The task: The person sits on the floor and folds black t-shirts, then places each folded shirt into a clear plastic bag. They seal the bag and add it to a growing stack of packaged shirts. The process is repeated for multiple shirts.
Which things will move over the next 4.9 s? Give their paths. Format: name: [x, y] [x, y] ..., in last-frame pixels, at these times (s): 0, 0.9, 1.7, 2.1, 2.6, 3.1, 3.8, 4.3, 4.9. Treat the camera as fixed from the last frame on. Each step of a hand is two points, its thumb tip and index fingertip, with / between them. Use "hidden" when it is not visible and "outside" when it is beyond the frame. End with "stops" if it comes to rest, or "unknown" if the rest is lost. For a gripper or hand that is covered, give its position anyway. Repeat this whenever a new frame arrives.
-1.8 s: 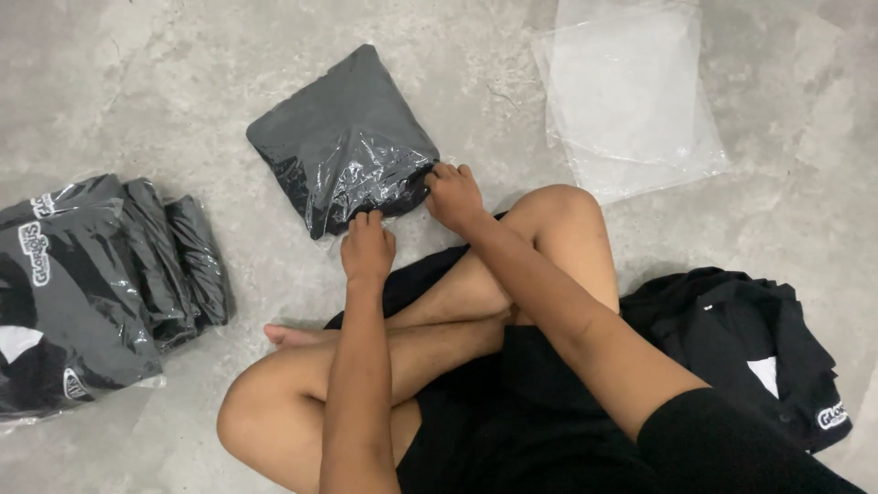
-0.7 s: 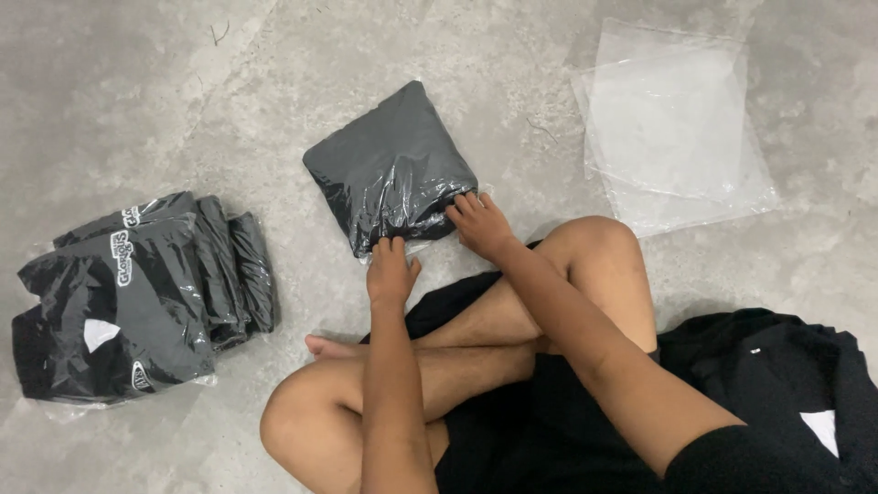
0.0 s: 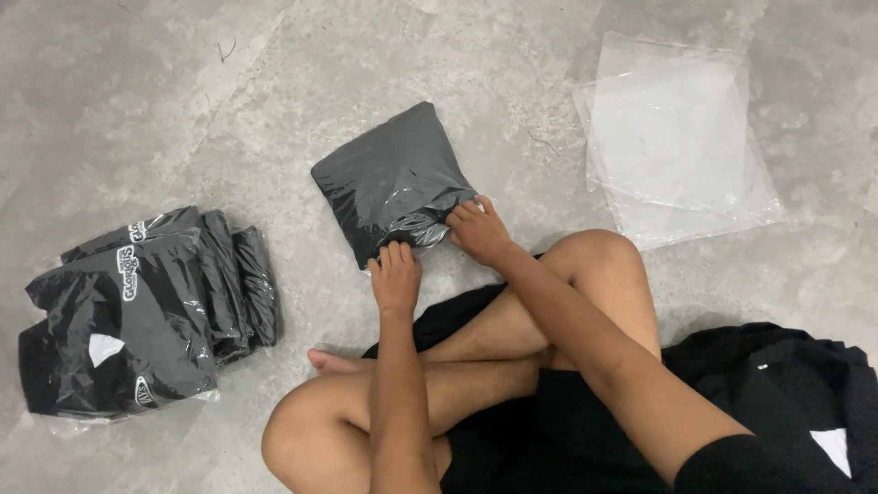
black shirt in clear plastic bag: [395, 184] [437, 252] [449, 202] [397, 218] [399, 224] [398, 226] [418, 221] [420, 218] [430, 224]
left hand: [412, 263]/[402, 255] [394, 230]/[390, 257] [399, 248]/[390, 259] [353, 257]/[330, 265] [351, 254]/[326, 262] [354, 250]/[330, 257] [412, 265]/[390, 283] [385, 234]/[345, 217] [382, 252]/[352, 261]
right hand: [452, 229]/[455, 224] [469, 217]/[469, 243] [501, 182]/[486, 192] [467, 233]/[477, 238] [464, 178]/[476, 167] [457, 177]/[451, 177] [483, 184]/[514, 162] [461, 237]/[499, 200] [477, 210]/[494, 205]

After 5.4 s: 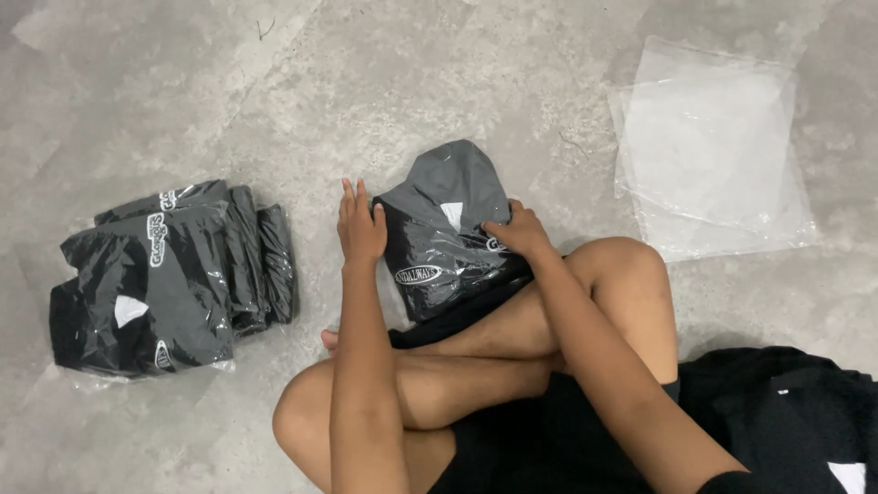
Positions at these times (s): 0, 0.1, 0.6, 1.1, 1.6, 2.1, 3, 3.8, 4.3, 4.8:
black shirt in clear plastic bag: [450, 229] [449, 228] [444, 228] [442, 231] [444, 242] [431, 223] [150, 309] [183, 368] [184, 396] [175, 374]
stack of bagged black shirts: [173, 280] [173, 280] [173, 280] [173, 280] [173, 280] [173, 280] [173, 280] [197, 350] [204, 387] [198, 371]
left hand: [376, 205]/[358, 181] [370, 192]/[359, 168] [373, 189]/[365, 209] [378, 198]/[364, 211] [402, 236]/[374, 229] [374, 208]/[358, 198] [128, 343]/[103, 375] [189, 414]/[208, 404] [165, 437]/[193, 449] [159, 428]/[188, 454]
right hand: [481, 226]/[507, 205] [479, 222]/[505, 203] [478, 217]/[503, 195] [472, 221]/[500, 203] [477, 260]/[497, 218] [472, 240]/[475, 201] [192, 295]/[172, 251] [198, 325]/[221, 274] [189, 322]/[247, 287] [195, 296]/[215, 261]

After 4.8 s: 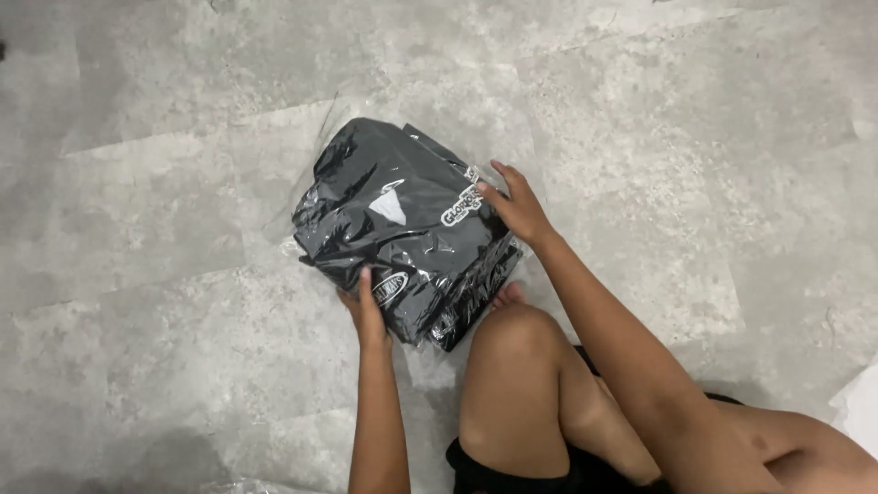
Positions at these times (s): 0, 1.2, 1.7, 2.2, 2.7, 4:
left hand: [368, 257]/[341, 282] outside outside outside outside outside
right hand: [474, 182]/[491, 162] outside outside outside outside outside

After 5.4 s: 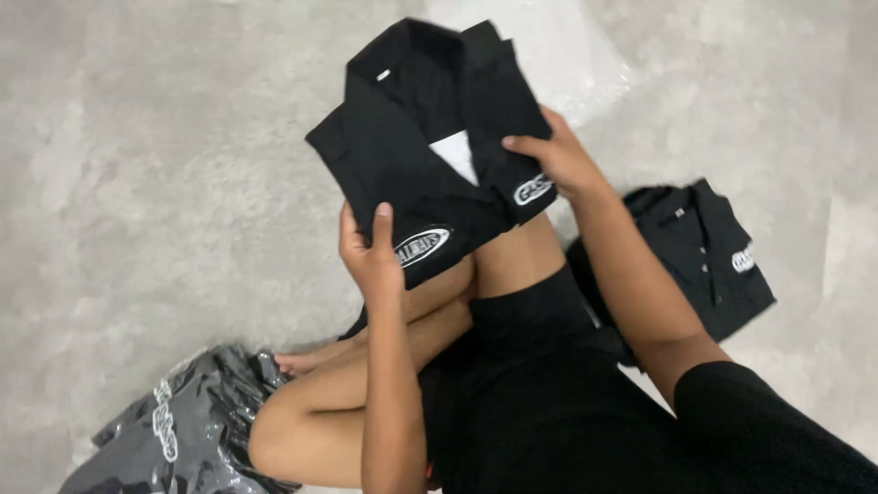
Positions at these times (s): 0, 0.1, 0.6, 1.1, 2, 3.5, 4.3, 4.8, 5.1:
folded black collared shirt: [436, 151] [369, 173] [334, 216] [329, 215] [326, 223] stops
clear plastic bag: [565, 58] [565, 58] [565, 58] [565, 58] [517, 21] [323, 294] [279, 283] [284, 241] [262, 214]
left hand: [390, 205]/[362, 185] [317, 221]/[291, 205] [325, 258]/[305, 268] [311, 259]/[286, 264] [449, 131]/[444, 135] [300, 283]/[292, 279] [193, 307]/[168, 303] [232, 268]/[240, 258] [246, 265]/[235, 257]
right hand: [493, 141]/[506, 108] [408, 152]/[414, 119] [382, 219]/[385, 193] [436, 104]/[436, 80] [542, 153]/[563, 138] [315, 201]/[278, 197] [302, 134]/[304, 134] [255, 131]/[266, 147] [231, 89]/[246, 105]

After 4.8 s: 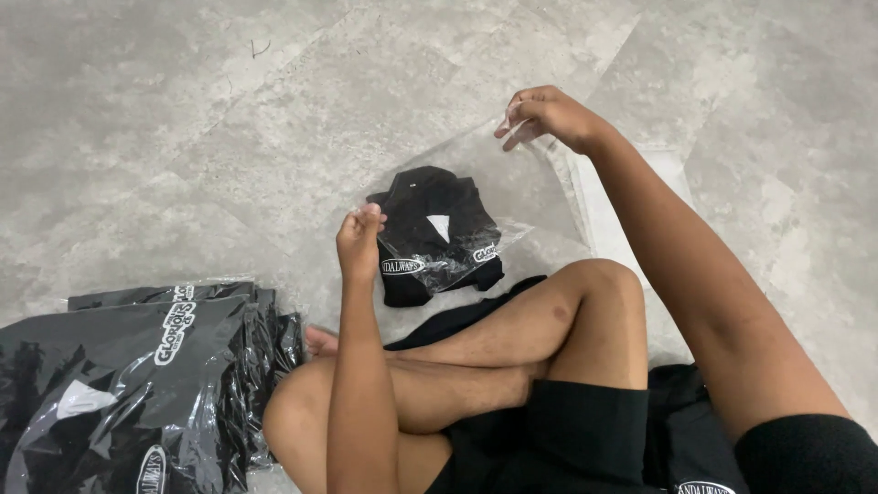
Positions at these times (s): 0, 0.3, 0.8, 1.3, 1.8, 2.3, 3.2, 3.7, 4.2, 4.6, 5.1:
folded black collared shirt: [438, 236] [438, 236] [438, 236] [438, 236] [439, 237] [477, 220] [514, 229] [515, 229] [509, 230] [505, 231] [498, 229]
clear plastic bag: [466, 203] [461, 174] [413, 217] [369, 222] [346, 223] [350, 218] [334, 219] [345, 217] [343, 225] stops
left hand: [374, 208]/[377, 208] [387, 214]/[364, 207] [437, 246]/[404, 212] [403, 251]/[367, 228] [372, 244]/[351, 234] [386, 261]/[367, 246] [420, 282]/[403, 260] [388, 249]/[391, 255] [468, 264]/[440, 262] [477, 266]/[453, 267] [461, 249]/[440, 246]
right hand: [512, 113]/[510, 128] [520, 78]/[517, 94] [500, 168]/[488, 175] [436, 254]/[436, 221] [455, 253]/[451, 231] [490, 243]/[495, 227] [480, 251]/[507, 233] [487, 252]/[506, 232] [492, 192]/[493, 174] [474, 196]/[474, 175] [484, 198]/[488, 186]

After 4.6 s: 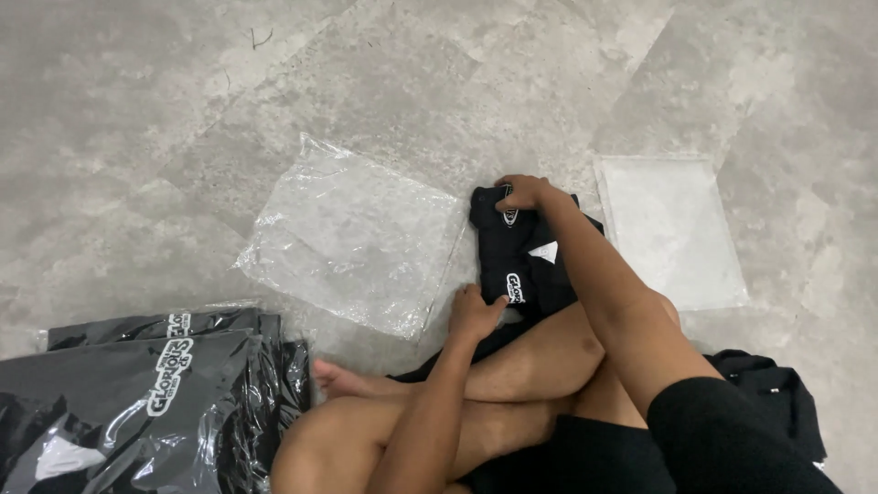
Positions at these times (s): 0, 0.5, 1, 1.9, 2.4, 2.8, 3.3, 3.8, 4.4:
folded black collared shirt: [532, 250] [527, 249] [534, 262] [548, 257] [544, 258] [522, 276] [509, 270] [467, 256] [431, 248]
clear plastic bag: [353, 240] [353, 240] [353, 240] [363, 232] [374, 230] [399, 231] [404, 224] [381, 214] [375, 220]
left hand: [506, 294]/[476, 290] [486, 272]/[461, 265] [475, 264]/[458, 266] [441, 306]/[425, 290] [429, 286]/[426, 287] [454, 280]/[452, 277] [471, 275]/[470, 273] [466, 264]/[464, 264] [458, 257]/[456, 254]
right hand: [498, 208]/[496, 184] [512, 214]/[516, 201] [499, 294]/[505, 233] [511, 275]/[521, 226] [512, 278]/[522, 227] [502, 307]/[482, 248] [483, 290]/[489, 257] [461, 247]/[455, 200] [460, 238]/[437, 212]

